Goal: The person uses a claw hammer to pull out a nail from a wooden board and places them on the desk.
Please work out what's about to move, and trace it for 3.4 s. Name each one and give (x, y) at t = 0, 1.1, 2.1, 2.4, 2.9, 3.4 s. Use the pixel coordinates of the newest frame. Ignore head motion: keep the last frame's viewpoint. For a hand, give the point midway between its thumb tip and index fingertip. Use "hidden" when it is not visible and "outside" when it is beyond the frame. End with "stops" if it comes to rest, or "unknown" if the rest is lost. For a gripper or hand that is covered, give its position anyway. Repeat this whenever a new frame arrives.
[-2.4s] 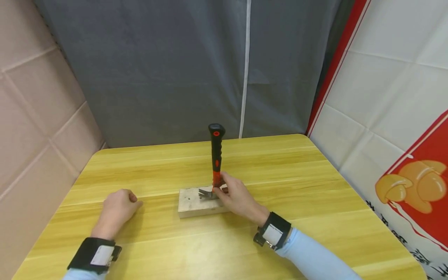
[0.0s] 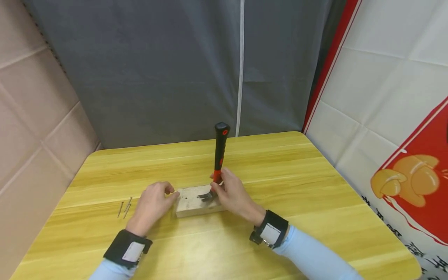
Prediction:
claw hammer with black and red handle: (218, 166) (217, 170) (214, 171) (212, 172) (209, 171) (182, 174)
left hand: (176, 195) (210, 195) (214, 197) (213, 196) (209, 196) (184, 199)
right hand: (212, 183) (211, 188) (208, 189) (207, 188) (207, 185) (225, 180)

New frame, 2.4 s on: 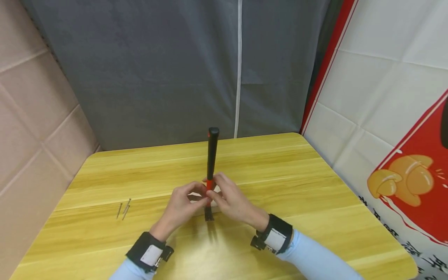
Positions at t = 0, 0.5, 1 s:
claw hammer with black and red handle: (210, 173) (207, 172) (180, 175)
left hand: (211, 197) (207, 197) (182, 200)
right hand: (205, 189) (205, 186) (223, 181)

